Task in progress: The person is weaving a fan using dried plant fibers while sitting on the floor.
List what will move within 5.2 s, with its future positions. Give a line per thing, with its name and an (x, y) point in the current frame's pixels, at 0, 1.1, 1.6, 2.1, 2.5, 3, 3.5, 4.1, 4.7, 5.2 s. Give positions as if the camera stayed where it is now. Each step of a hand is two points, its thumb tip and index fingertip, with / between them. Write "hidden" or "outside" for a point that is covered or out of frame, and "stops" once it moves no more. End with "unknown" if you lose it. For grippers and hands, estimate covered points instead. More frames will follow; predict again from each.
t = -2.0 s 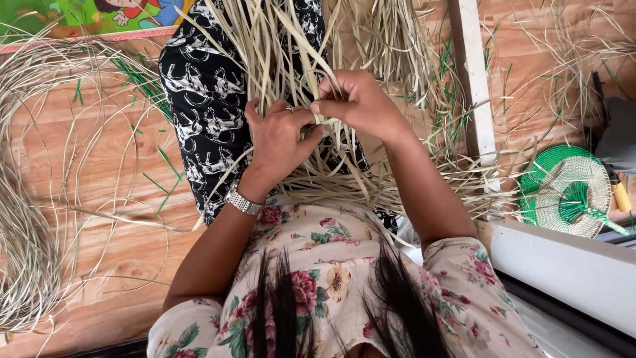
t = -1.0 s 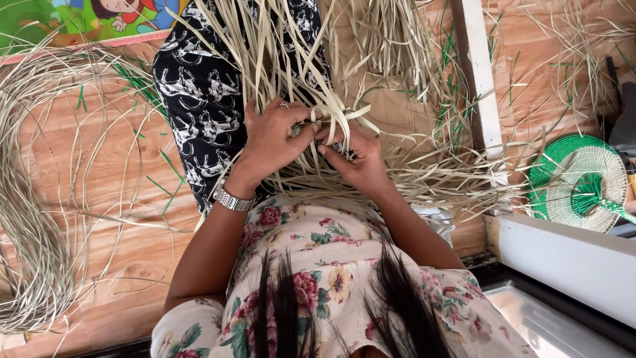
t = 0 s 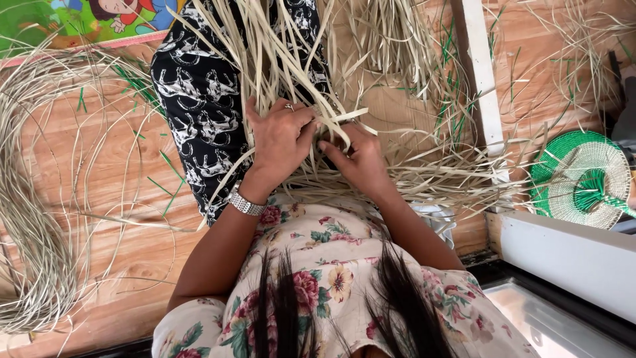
left hand: (314, 122)/(315, 125) (323, 128)/(320, 125) (326, 126)/(314, 134) (324, 124)/(318, 127) (321, 124)/(312, 129) (321, 122)/(320, 119) (322, 120)/(323, 116) (319, 121)/(322, 123) (333, 135)/(322, 142) (333, 132)/(309, 147)
right hand: (322, 144)/(333, 145) (351, 111)/(341, 101) (329, 99)/(332, 111) (328, 108)/(335, 115) (320, 117)/(314, 114) (330, 137)/(335, 136) (361, 156)/(369, 148) (334, 141)/(339, 141) (340, 135)/(343, 147) (331, 101)/(342, 114)

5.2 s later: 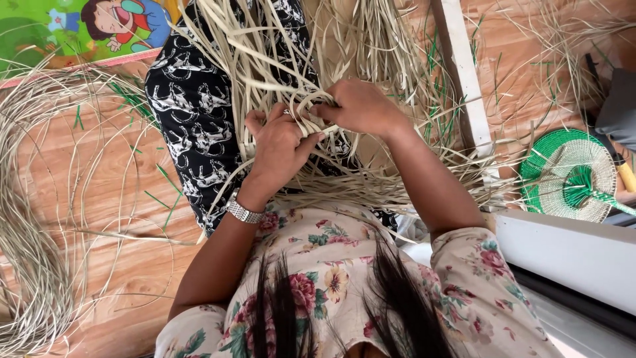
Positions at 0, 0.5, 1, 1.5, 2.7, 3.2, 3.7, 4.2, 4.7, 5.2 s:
left hand: (324, 135)/(302, 151) (317, 127)/(300, 142) (309, 120)/(309, 118) (309, 120)/(310, 121) (326, 121)/(320, 129) (329, 133)/(321, 134) (330, 126)/(318, 130) (311, 115)/(296, 125) (302, 107)/(308, 103) (303, 111)/(305, 100)
right hand: (321, 105)/(333, 118) (315, 115)/(309, 110) (323, 128)/(324, 124) (322, 136)/(325, 134) (342, 134)/(348, 143) (358, 134)/(355, 134) (321, 107)/(316, 98) (319, 109)/(313, 87) (327, 126)/(330, 122) (339, 135)/(340, 127)

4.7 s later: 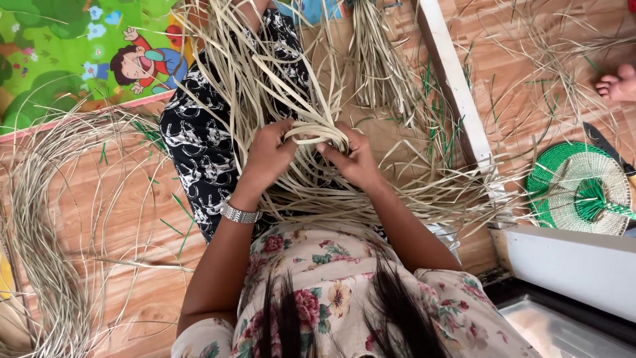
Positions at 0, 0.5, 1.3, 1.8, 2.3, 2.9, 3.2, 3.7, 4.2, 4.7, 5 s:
partly woven fan of dried fiber strips: (290, 141) (290, 142) (296, 141) (298, 144) (300, 138) (299, 147) (297, 149) (297, 140) (290, 142) (306, 146) (304, 150)
left hand: (294, 132)/(300, 129) (297, 136)/(298, 126) (306, 132)/(306, 124) (316, 144)/(318, 140) (319, 130)/(313, 128) (303, 133)/(311, 130) (309, 138)/(314, 139) (300, 121)/(303, 125) (304, 127)/(303, 129) (318, 140)/(315, 132) (323, 142)/(320, 134)
right hand: (318, 148)/(321, 144) (330, 156)/(330, 149) (329, 147)/(328, 145) (333, 134)/(336, 138) (339, 139)/(339, 113) (328, 152)/(332, 151) (325, 154)/(328, 151) (399, 159)/(405, 131) (495, 189)/(535, 155) (335, 168)/(338, 145) (332, 165)/(334, 158)

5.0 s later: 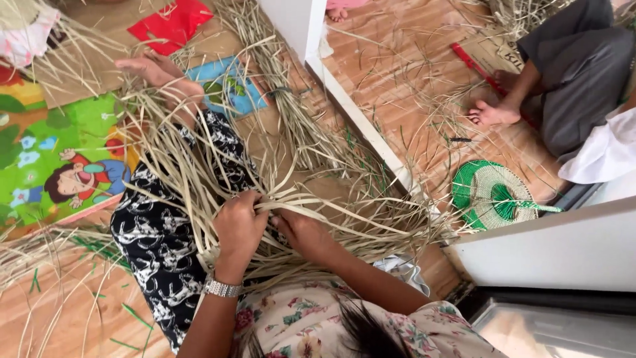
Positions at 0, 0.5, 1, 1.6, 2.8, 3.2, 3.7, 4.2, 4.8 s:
partly woven fan of dried fiber strips: (248, 217) (247, 217) (249, 217) (249, 220) (246, 235) (244, 228) (230, 214) (228, 218) (234, 224)
left hand: (265, 205)/(260, 199) (275, 207)/(269, 208) (271, 203)/(268, 198) (272, 202)/(269, 208) (94, 110)/(126, 110) (215, 160)/(195, 154) (231, 214)/(226, 202) (235, 219)/(232, 203) (284, 211)/(259, 218)
right hand: (276, 224)/(277, 217) (270, 217)/(278, 215) (276, 207)/(278, 201) (278, 219)/(277, 222) (275, 248)/(282, 245) (290, 233)/(286, 223) (263, 173)/(249, 175) (253, 202)/(259, 201) (257, 203)/(265, 203)

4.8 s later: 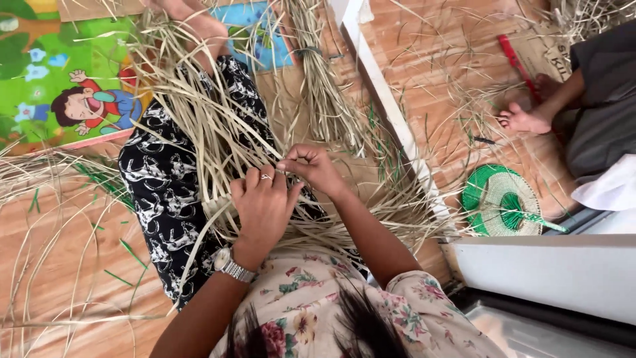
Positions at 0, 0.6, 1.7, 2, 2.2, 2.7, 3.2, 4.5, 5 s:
partly woven fan of dried fiber strips: (252, 185) (247, 188) (235, 194) (238, 194) (237, 195) (237, 194) (229, 199) (234, 188) (224, 189)
left hand: (305, 180)/(279, 182) (271, 221)/(263, 205) (223, 203)/(234, 188) (220, 193)/(213, 192) (210, 197)/(213, 198) (216, 197)/(219, 200) (227, 196)/(226, 207) (216, 197)/(218, 196) (208, 198)/(213, 205)
right hand: (278, 168)/(286, 169) (281, 164)/(287, 167) (267, 163)/(277, 168) (268, 167)/(278, 170) (266, 169)/(278, 172) (269, 170)/(279, 173) (252, 161)/(258, 160) (188, 100)/(189, 61) (208, 188)/(208, 186)

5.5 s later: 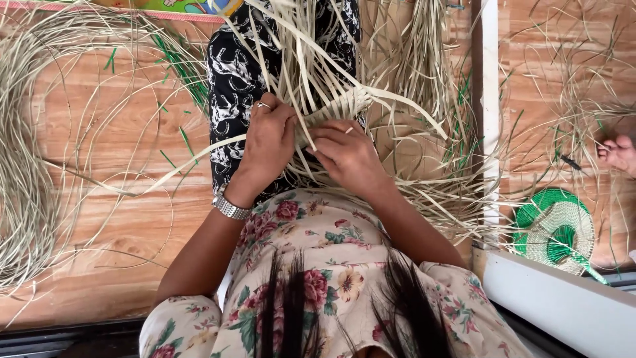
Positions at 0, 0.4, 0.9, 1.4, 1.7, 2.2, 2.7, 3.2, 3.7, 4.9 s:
left hand: (292, 119)/(295, 121) (301, 124)/(299, 129) (301, 122)/(301, 130) (302, 123)/(303, 131) (299, 125)/(304, 124) (301, 121)/(305, 127) (301, 124)/(304, 126) (296, 127)/(298, 128) (297, 125)/(297, 129) (312, 131)/(308, 135)
right hand: (311, 144)/(312, 146) (313, 142)/(315, 148) (341, 137)/(344, 131) (319, 136)/(317, 139) (328, 129)/(322, 123) (310, 126)/(304, 125) (311, 116)/(311, 121) (311, 143)/(312, 148) (313, 159)/(314, 157) (321, 128)/(314, 121)

